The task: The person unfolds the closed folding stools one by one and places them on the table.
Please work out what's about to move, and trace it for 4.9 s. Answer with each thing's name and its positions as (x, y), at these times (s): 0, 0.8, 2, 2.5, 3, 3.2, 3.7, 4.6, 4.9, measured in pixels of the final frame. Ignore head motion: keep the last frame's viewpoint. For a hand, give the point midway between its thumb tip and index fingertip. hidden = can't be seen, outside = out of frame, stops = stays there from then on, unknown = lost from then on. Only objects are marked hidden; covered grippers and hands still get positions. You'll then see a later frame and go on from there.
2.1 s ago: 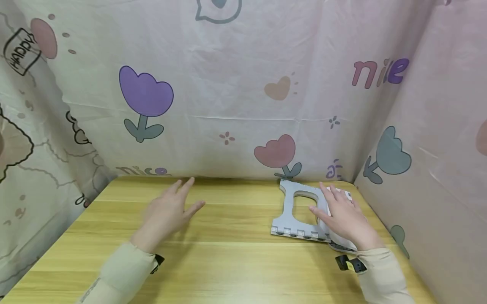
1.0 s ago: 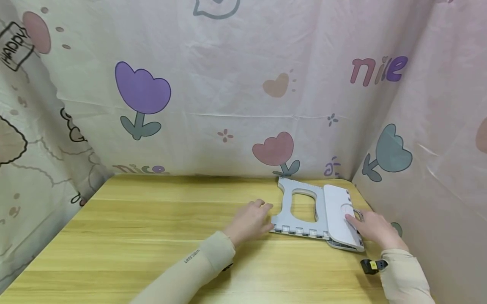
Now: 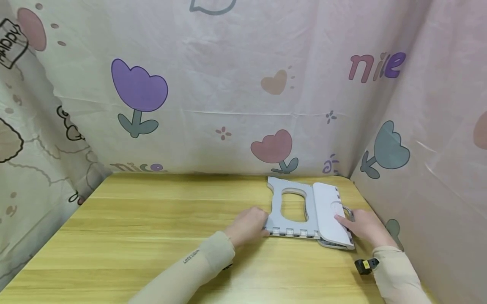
light gray plastic folding stool: (310, 212) (283, 215) (252, 218) (252, 218) (253, 215) (255, 212) (256, 206) (253, 203) (250, 204)
left hand: (262, 234) (235, 245) (198, 254) (212, 245) (214, 246) (218, 244) (225, 242) (235, 249) (239, 249)
right hand: (342, 221) (313, 221) (282, 222) (285, 220) (290, 211) (293, 202) (293, 185) (272, 169) (261, 169)

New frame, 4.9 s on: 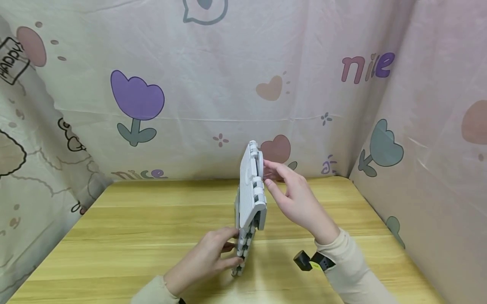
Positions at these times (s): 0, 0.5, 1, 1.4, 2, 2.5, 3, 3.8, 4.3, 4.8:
left hand: (240, 252) (240, 254) (240, 252) (239, 252) (235, 252) (231, 252) (226, 254) (218, 255) (221, 254) (199, 207)
right hand: (259, 172) (254, 191) (243, 231) (236, 241) (237, 241) (251, 241) (259, 241) (264, 241) (264, 240) (277, 197)

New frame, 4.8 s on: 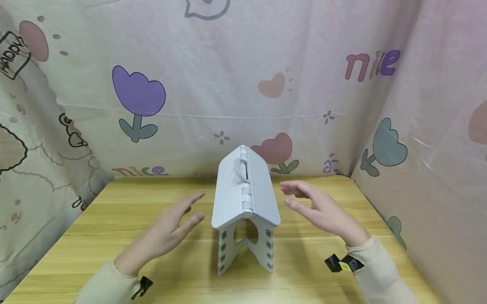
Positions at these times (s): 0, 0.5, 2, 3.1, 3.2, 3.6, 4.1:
left hand: (198, 205) (221, 179) (230, 181) stops
right hand: (278, 195) (254, 173) unknown

